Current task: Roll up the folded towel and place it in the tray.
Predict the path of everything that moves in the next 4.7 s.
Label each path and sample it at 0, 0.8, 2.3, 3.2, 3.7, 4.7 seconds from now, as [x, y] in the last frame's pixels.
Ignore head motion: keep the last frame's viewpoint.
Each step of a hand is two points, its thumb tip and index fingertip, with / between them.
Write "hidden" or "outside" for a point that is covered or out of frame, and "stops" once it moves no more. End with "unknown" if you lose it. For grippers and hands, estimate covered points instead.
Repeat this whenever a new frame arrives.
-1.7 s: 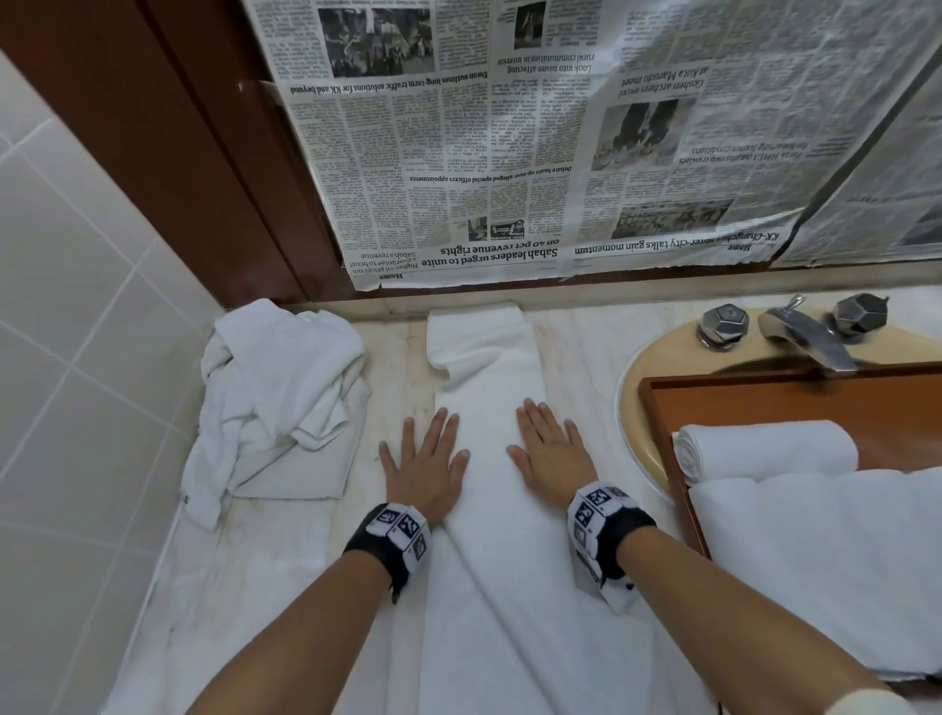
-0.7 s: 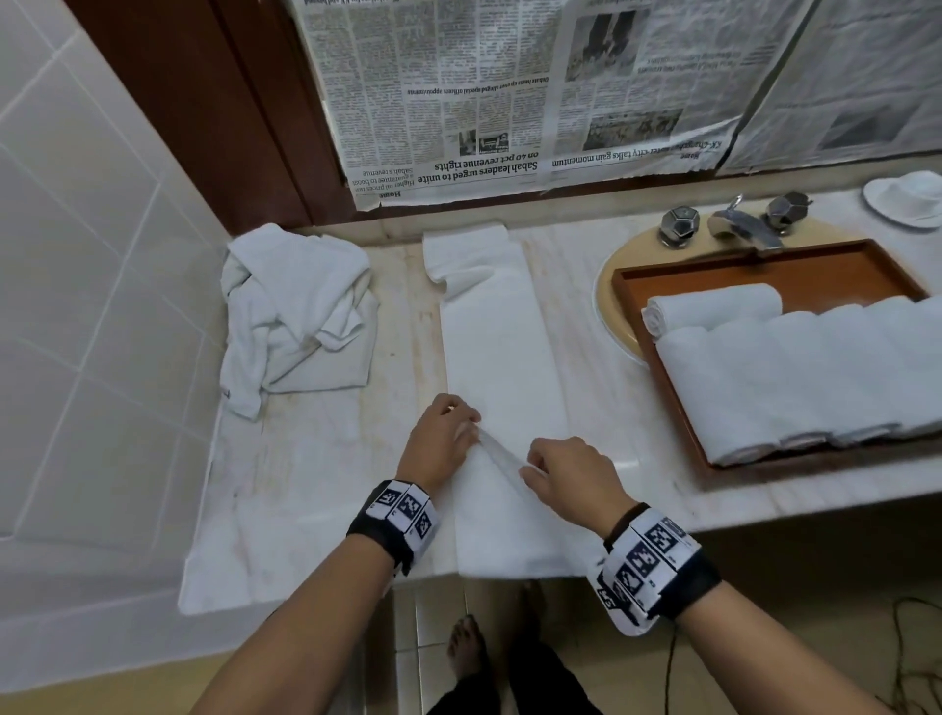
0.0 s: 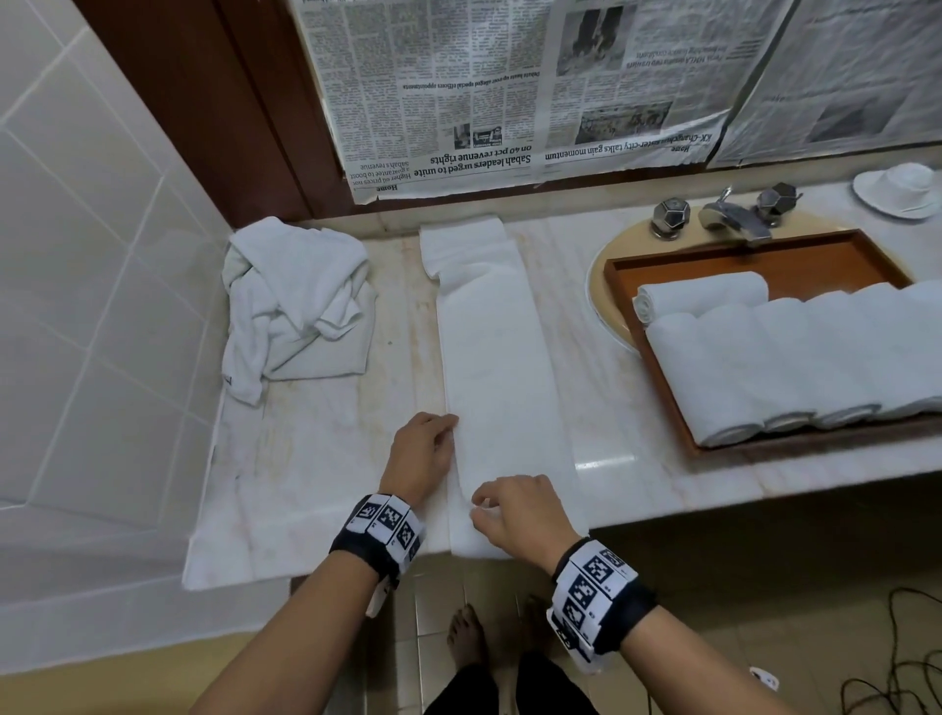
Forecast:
left hand: [447, 435]/[455, 420] [462, 479]/[459, 455] [475, 372]/[468, 345] [482, 452]/[489, 449] [472, 517]/[476, 508] [464, 550]/[476, 540]
right hand: [474, 503]/[472, 492] [470, 542]/[473, 527] [521, 360]/[518, 334] [566, 503]/[571, 486] [561, 531]/[573, 511] [587, 571]/[582, 558]

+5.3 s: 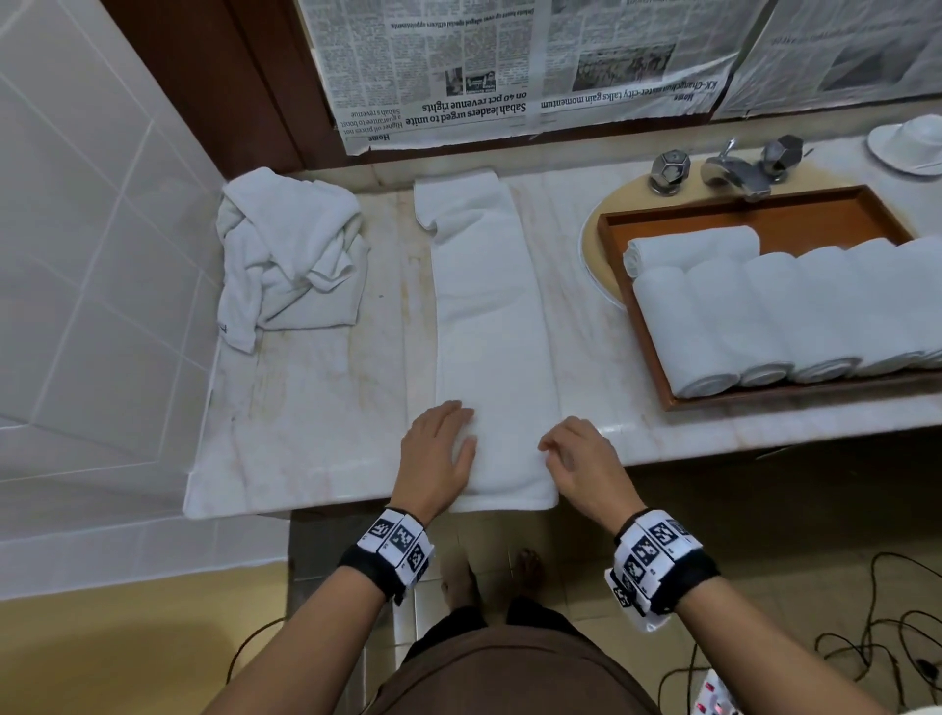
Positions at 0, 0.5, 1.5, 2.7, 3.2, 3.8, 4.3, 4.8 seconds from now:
white towel: [492, 336] [489, 337] [488, 306] stops
left hand: [471, 437]/[469, 411] [452, 430]/[440, 394] [481, 429]/[478, 400] [469, 428]/[468, 416] [495, 457]/[484, 448] [469, 426]/[467, 427] [480, 434]/[478, 424] [469, 412]/[457, 414]
right hand: [552, 452]/[541, 448] [539, 426]/[546, 387] [523, 427]/[525, 408] [542, 437]/[536, 435] [533, 432]/[533, 425] [553, 446]/[543, 432] [536, 425]/[532, 425] [545, 422]/[544, 420]

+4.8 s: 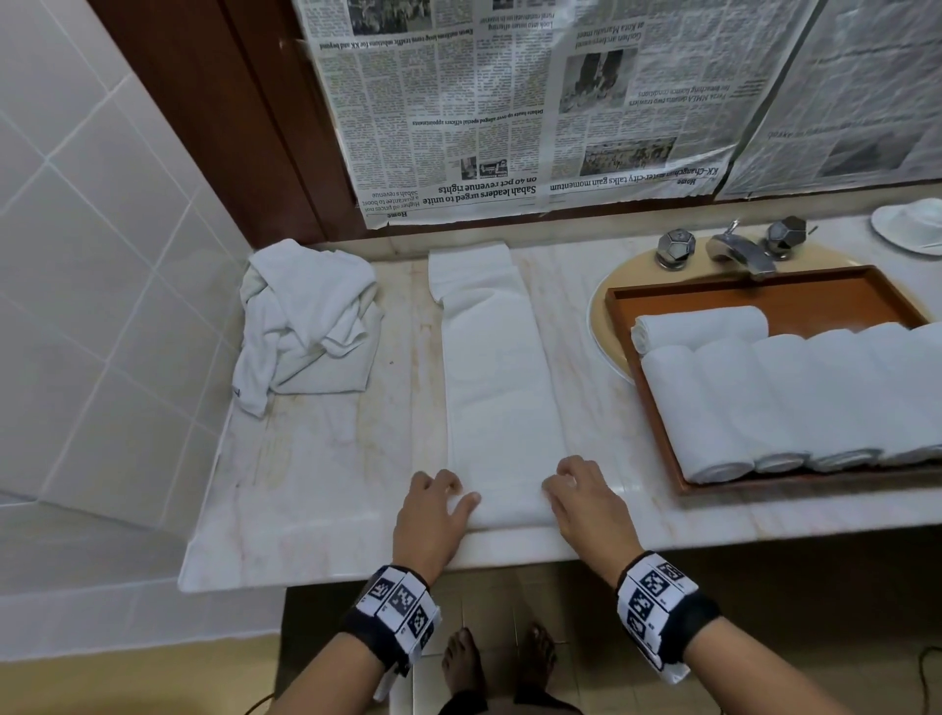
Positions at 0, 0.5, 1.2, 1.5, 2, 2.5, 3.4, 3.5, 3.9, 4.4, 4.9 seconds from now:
white towel: [499, 388] [499, 387] [497, 382] [496, 381] [494, 382] [494, 382] [495, 390] [495, 390] [498, 397] [498, 394] [501, 412]
left hand: [474, 490]/[461, 490] [500, 532]/[494, 506] [483, 492]/[464, 473] [487, 504]/[478, 482] [477, 481]/[463, 470] [476, 478]/[471, 458] [488, 471]/[471, 455] [484, 462]/[467, 461] [487, 502]/[477, 462] [487, 485]/[466, 440] [488, 502]/[478, 488]
right hand: [552, 502]/[551, 500] [542, 508]/[542, 498] [539, 493]/[540, 475] [545, 471]/[544, 471] [527, 485]/[529, 471] [548, 481]/[529, 469] [513, 491]/[523, 470] [508, 488]/[520, 464] [513, 470]/[520, 462] [515, 477]/[525, 463] [528, 481]/[528, 464]

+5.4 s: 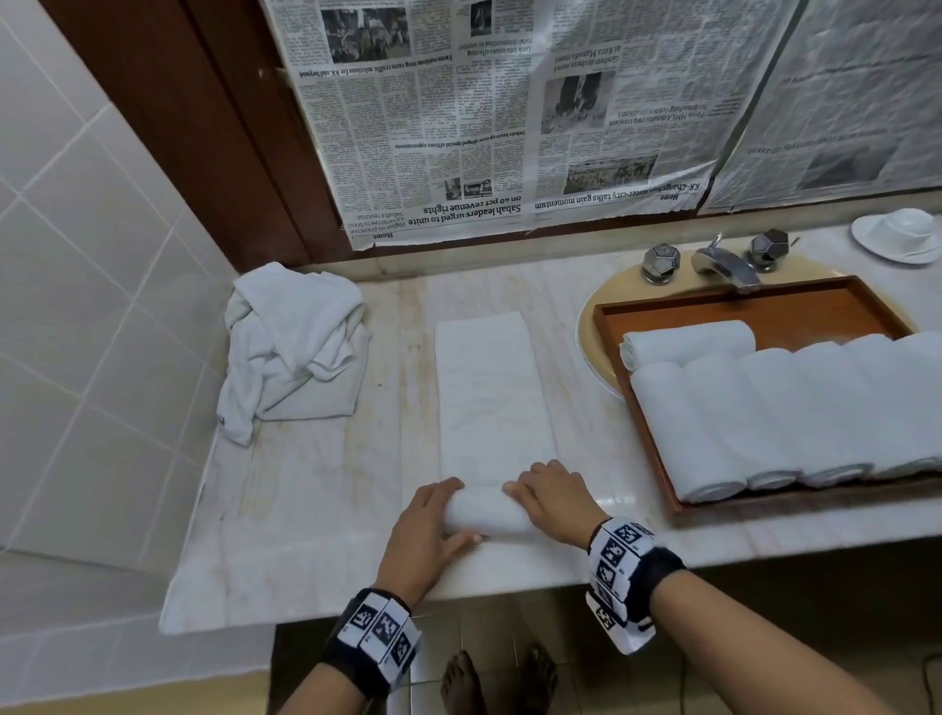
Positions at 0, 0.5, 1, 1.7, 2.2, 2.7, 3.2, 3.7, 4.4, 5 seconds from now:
white towel: [493, 436] [493, 430] [491, 438] [492, 447] [500, 464] [499, 465] [494, 480] [491, 481] [496, 487] [501, 492]
left hand: [480, 533]/[464, 483] [475, 488]/[459, 477] [470, 487]/[458, 493] [476, 486]/[461, 469] [487, 516]/[474, 473] [494, 513]/[472, 469] [491, 515]/[464, 476] [482, 517]/[468, 485] [496, 494]/[476, 470] [496, 492]/[482, 466]
right hand: [512, 484]/[517, 492] [496, 502]/[510, 480] [511, 496]/[525, 474] [513, 512]/[527, 476] [510, 495]/[529, 497] [506, 509]/[531, 498] [512, 526]/[522, 478] [506, 527]/[524, 471] [506, 521]/[519, 469] [523, 526]/[526, 464]

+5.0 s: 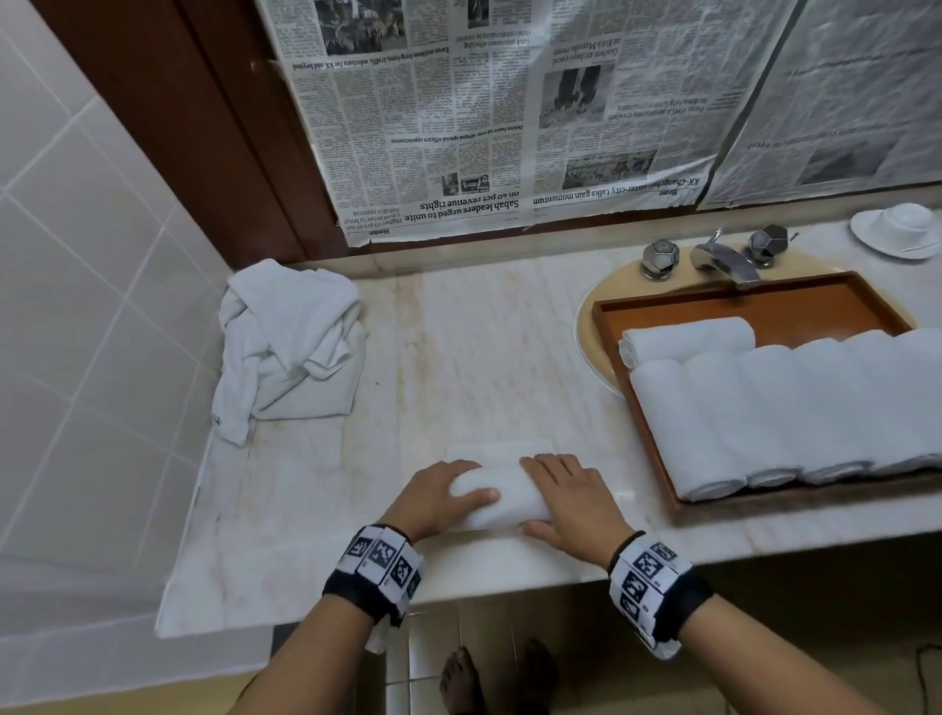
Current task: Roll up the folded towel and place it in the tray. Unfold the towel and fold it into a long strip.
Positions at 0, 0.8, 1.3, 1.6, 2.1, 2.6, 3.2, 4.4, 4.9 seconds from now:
white towel: [500, 491] [508, 490] [514, 507] [529, 463] [631, 370] [669, 298] [658, 314] stops
left hand: [496, 491]/[481, 465] [503, 512]/[478, 467] [500, 538]/[476, 491] [510, 485]/[498, 441] [622, 381]/[607, 344] [677, 295]/[648, 274] [667, 299]/[639, 300] [531, 360]/[498, 332] [380, 396]/[350, 372]
right hand: [522, 525]/[526, 463] [518, 514]/[539, 455] [527, 535]/[540, 486] [542, 489]/[559, 438] [663, 387]/[668, 340] [713, 290]/[706, 266] [696, 296]/[704, 298] [575, 359]/[586, 309] [426, 389]/[433, 341]

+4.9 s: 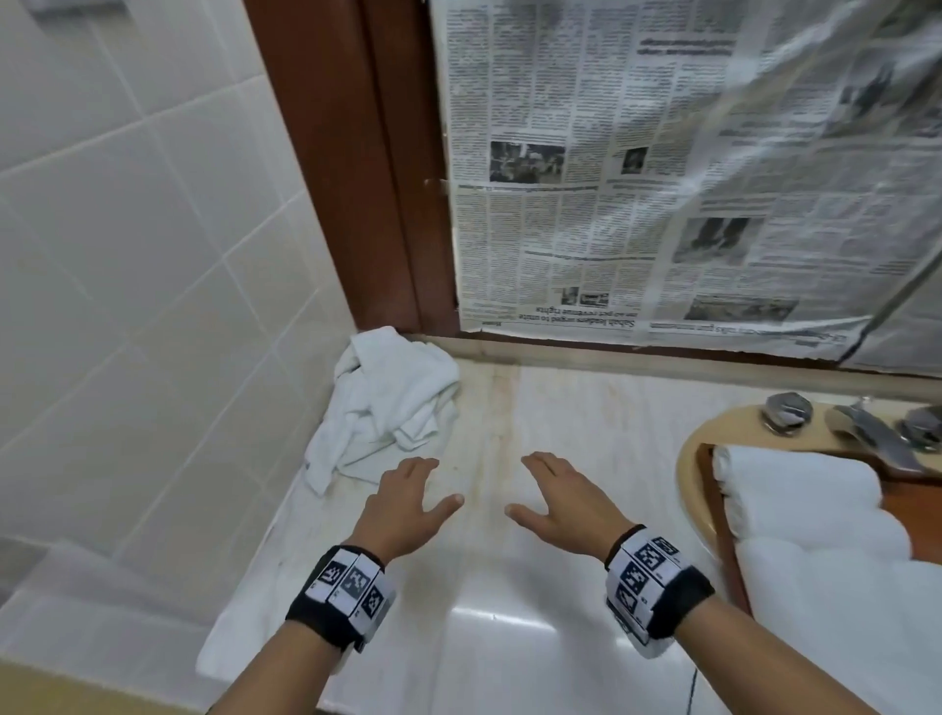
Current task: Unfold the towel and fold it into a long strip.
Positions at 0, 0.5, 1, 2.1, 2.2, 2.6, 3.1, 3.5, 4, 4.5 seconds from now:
white towel: [387, 391] [387, 391] [394, 391] [390, 471] [392, 473] [411, 486] [418, 535] [439, 578] [436, 568] [436, 569]
left hand: [461, 494]/[437, 458] [416, 457]/[391, 430] [392, 426]/[391, 419] [445, 540]/[442, 529] [451, 559]/[447, 540] [457, 594]/[455, 614] [428, 672]/[409, 693] [360, 667]/[365, 668] [386, 574]/[387, 572] [406, 565]/[407, 565]
right hand: [508, 501]/[524, 450] [463, 445]/[471, 415] [422, 410]/[421, 381] [441, 553]/[453, 560] [454, 553]/[464, 566] [492, 577]/[497, 564] [547, 600]/[554, 612] [638, 693]/[640, 709] [502, 593]/[509, 602] [492, 595]/[497, 600]

